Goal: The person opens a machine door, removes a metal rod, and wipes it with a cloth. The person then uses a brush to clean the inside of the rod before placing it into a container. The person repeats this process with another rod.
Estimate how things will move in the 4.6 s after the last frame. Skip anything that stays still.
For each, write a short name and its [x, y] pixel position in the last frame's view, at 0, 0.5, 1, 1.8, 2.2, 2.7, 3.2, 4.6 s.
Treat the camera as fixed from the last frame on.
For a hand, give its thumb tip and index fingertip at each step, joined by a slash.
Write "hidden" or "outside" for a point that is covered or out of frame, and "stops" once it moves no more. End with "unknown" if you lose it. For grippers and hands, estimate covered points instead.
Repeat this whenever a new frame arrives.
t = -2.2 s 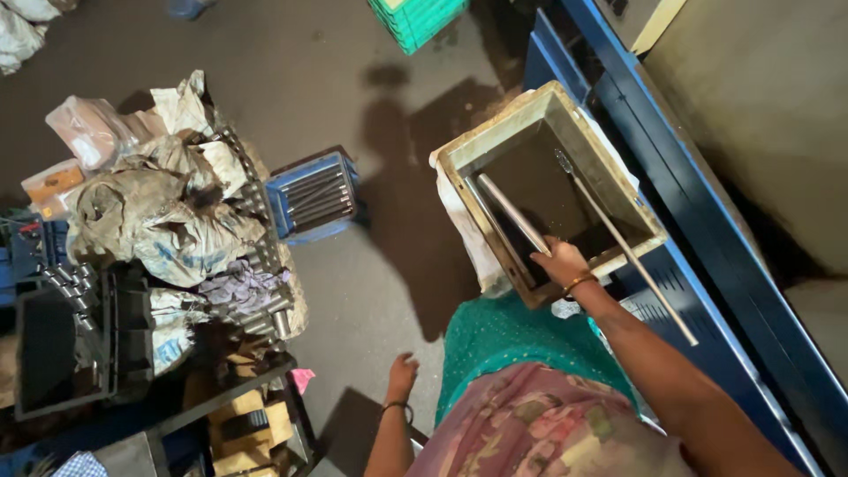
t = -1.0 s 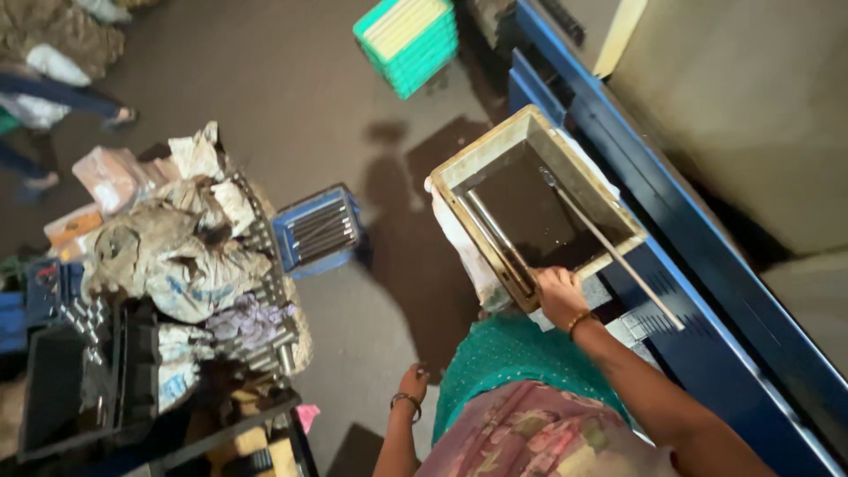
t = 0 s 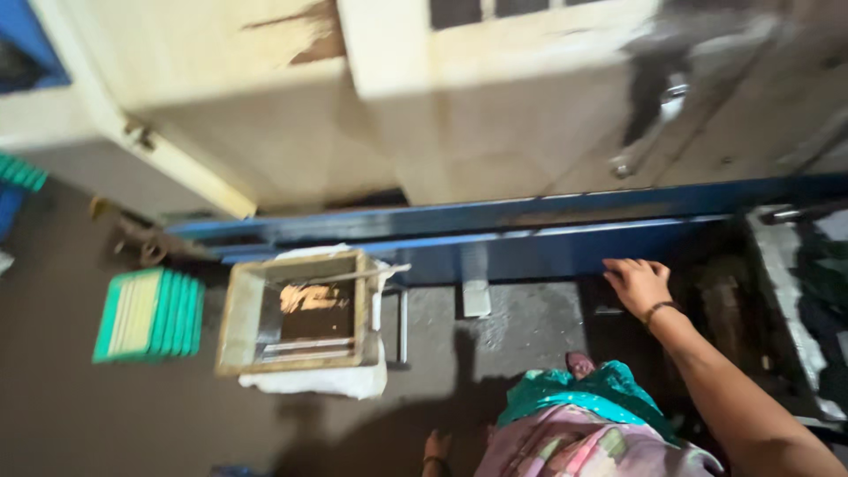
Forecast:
cream sliding machine door with grid window: [556, 80] [556, 80] [556, 80] [424, 58] [388, 60] [351, 60] [336, 46] outside
left hand: [465, 417]/[440, 410] [563, 242]/[568, 228] [677, 77]/[705, 28] [618, 91]/[654, 46] [555, 104]/[578, 57] [474, 136]/[470, 76] [437, 132]/[429, 86] [439, 122]/[430, 78]
right hand: [607, 275]/[606, 263] [754, 147]/[744, 121] outside outside outside outside outside outside

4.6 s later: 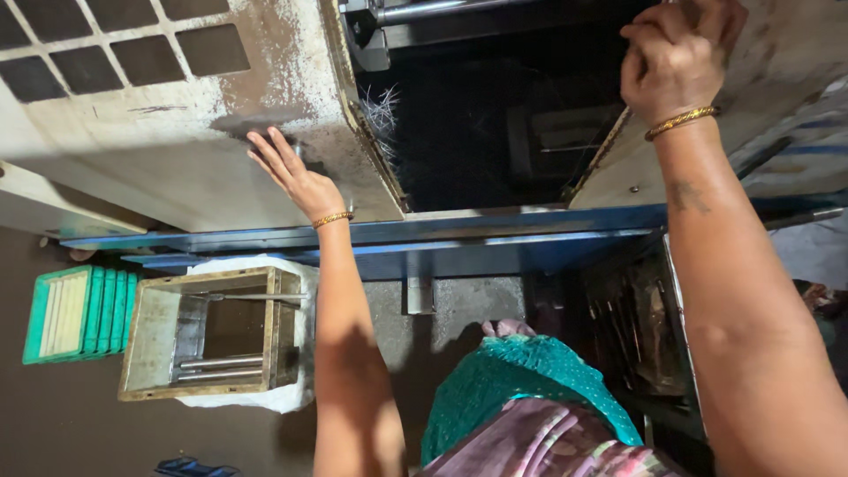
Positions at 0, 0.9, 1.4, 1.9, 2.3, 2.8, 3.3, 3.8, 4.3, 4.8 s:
shiny hollow steel rod: [457, 5] [457, 5] [481, 21] [501, 34] [515, 43] [498, 89] [516, 121] [575, 167] [650, 220] [787, 249]
left hand: [297, 167]/[271, 128] [289, 184]/[264, 148] [295, 212]/[280, 182] [308, 209]/[292, 187] [302, 203]/[284, 186] [291, 198]/[272, 169] [301, 174]/[281, 143] [302, 166]/[278, 124] [313, 161]/[288, 117] [397, 229]/[356, 215]
right hand: [653, 59]/[636, 50] [472, 63]/[492, 18] [512, 29]/[498, 38] [523, 37]/[513, 51] [539, 26]/[532, 50] [495, 87]/[498, 85] [500, 137]/[508, 116] [552, 181]/[564, 161] [644, 228]/[655, 213] [800, 248]/[810, 248]

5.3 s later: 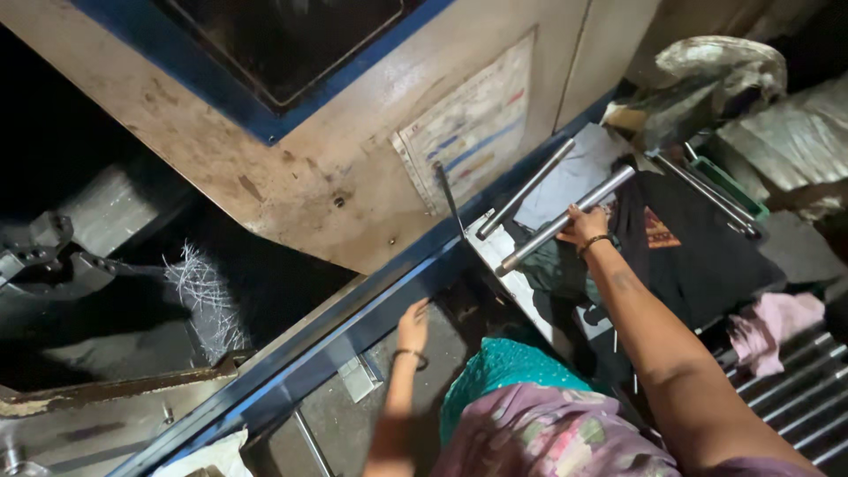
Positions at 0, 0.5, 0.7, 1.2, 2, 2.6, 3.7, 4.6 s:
dark steel rod with shiny ends: [526, 188] [526, 188] [526, 188] [533, 186] [571, 178] [405, 317] [280, 249] [238, 156]
left hand: [428, 310]/[428, 291] [490, 237]/[476, 231] [490, 227]/[478, 221] [502, 218]/[502, 217] [541, 250]/[521, 216] [382, 341]/[369, 328] [127, 446]/[99, 438] [121, 421]/[82, 424]
right hand: [567, 199]/[567, 206] [561, 191]/[566, 202] [556, 192]/[561, 209] [549, 200]/[548, 166] [554, 192]/[556, 172] [414, 332]/[405, 305] [222, 303]/[215, 281] [192, 177]/[187, 164]

